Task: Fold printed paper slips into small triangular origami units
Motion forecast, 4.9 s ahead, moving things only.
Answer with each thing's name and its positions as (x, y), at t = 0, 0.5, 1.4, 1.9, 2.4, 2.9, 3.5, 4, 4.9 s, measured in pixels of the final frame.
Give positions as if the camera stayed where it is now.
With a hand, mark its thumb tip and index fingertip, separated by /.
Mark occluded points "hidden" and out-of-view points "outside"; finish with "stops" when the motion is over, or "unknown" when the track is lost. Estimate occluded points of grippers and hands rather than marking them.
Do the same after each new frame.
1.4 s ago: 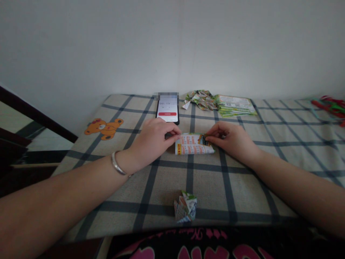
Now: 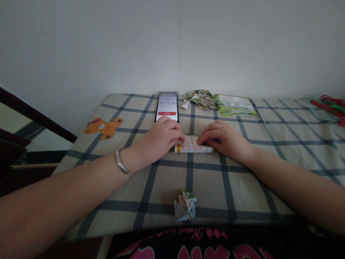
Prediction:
left hand: (181, 138)/(184, 140) (183, 145)/(182, 146) (187, 154)/(189, 157) (187, 157)/(189, 158) (179, 154)/(181, 158) (171, 153)/(175, 160) (172, 153)/(175, 160) (180, 155)/(187, 154) (180, 150)/(185, 149)
right hand: (204, 140)/(198, 145) (202, 149)/(198, 145) (201, 156)/(192, 158) (200, 158)/(194, 159) (208, 158)/(205, 161) (216, 155)/(212, 162) (218, 154)/(212, 158) (211, 158)/(199, 150) (214, 153)/(205, 151)

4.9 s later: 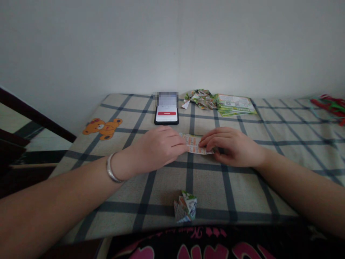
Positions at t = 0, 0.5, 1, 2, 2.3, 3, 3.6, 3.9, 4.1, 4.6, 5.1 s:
left hand: (180, 151)/(185, 150) (182, 148)/(181, 144) (181, 146)/(181, 142) (190, 149)/(192, 142) (192, 150)/(194, 146) (187, 145)/(191, 142) (185, 142)/(188, 138) (185, 142)/(189, 138) (186, 143)/(189, 138) (185, 143)/(188, 140) (186, 142)/(187, 142)
right hand: (214, 153)/(205, 152) (209, 156)/(202, 153) (209, 152)/(204, 150) (201, 148)/(202, 147) (200, 148)/(200, 146) (203, 144)/(203, 132) (199, 145)/(200, 141) stops

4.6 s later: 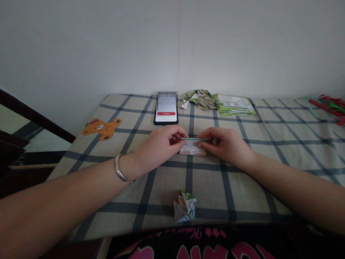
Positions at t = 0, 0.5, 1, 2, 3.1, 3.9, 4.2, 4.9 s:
printed paper slip: (192, 147) (193, 146) (193, 146) (197, 139) (197, 141) (192, 144) stops
right hand: (199, 146)/(199, 140) (199, 144)/(201, 141) (200, 144)/(201, 142) (205, 137)/(209, 141) (203, 139)/(207, 142) (199, 143)/(200, 137) (200, 142)/(201, 140) (200, 141)/(198, 141)

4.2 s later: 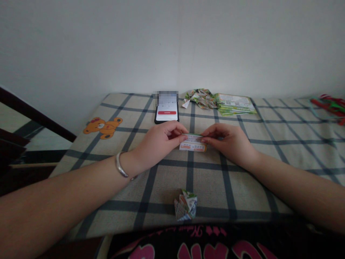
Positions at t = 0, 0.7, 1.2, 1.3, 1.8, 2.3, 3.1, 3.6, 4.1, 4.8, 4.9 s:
left hand: (187, 137)/(187, 134) (184, 140)/(186, 138) (185, 141)/(185, 140) (184, 142)/(185, 138) (185, 143)/(186, 147) (172, 150)/(189, 151) (181, 153)/(189, 151) (185, 154)/(188, 150) (177, 154)/(187, 153) (175, 156)/(182, 156) (175, 157)/(182, 157)
right hand: (201, 141)/(202, 139) (201, 140)/(199, 140) (199, 142)/(200, 141) (199, 142)/(199, 141) (199, 142)/(196, 142) (198, 142)/(196, 142) (200, 141)/(197, 141) (199, 149)/(195, 147) (202, 155)/(188, 151) (199, 157)/(189, 155) (199, 157)/(190, 155)

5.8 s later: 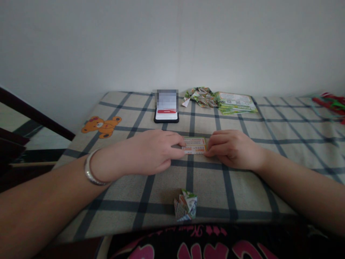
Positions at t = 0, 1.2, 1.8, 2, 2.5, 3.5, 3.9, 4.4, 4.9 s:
printed paper slip: (194, 145) (193, 145) (196, 142) (197, 139) (197, 136) (194, 138) stops
left hand: (172, 156)/(178, 159) (182, 152)/(188, 133) (184, 148)/(198, 133) (184, 146)/(198, 138) (182, 144)/(193, 140) (181, 146)/(189, 143) (184, 144)/(189, 144) (184, 151)/(194, 149) (186, 157)/(199, 150)
right hand: (213, 153)/(208, 159) (201, 153)/(195, 137) (205, 141)/(203, 136) (209, 138)/(205, 136) (207, 146)/(201, 142) (210, 152)/(201, 155) (212, 150)/(203, 153) (205, 143)/(205, 145) (203, 139)/(206, 142)

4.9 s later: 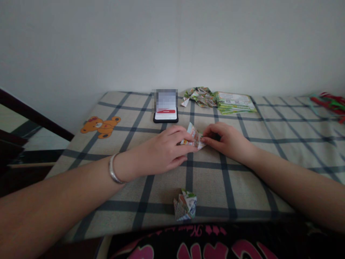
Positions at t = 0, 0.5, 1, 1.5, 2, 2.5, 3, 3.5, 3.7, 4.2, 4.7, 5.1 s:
right hand: (202, 139)/(205, 141) (200, 140)/(205, 139) (206, 146)/(202, 145) (203, 143)/(199, 141) (203, 143)/(198, 141) (203, 143)/(198, 142) (204, 143)/(198, 142) (203, 150)/(194, 148) (202, 151)/(195, 149) (208, 146)/(202, 148) (212, 145)/(209, 148) (216, 143)/(214, 145)

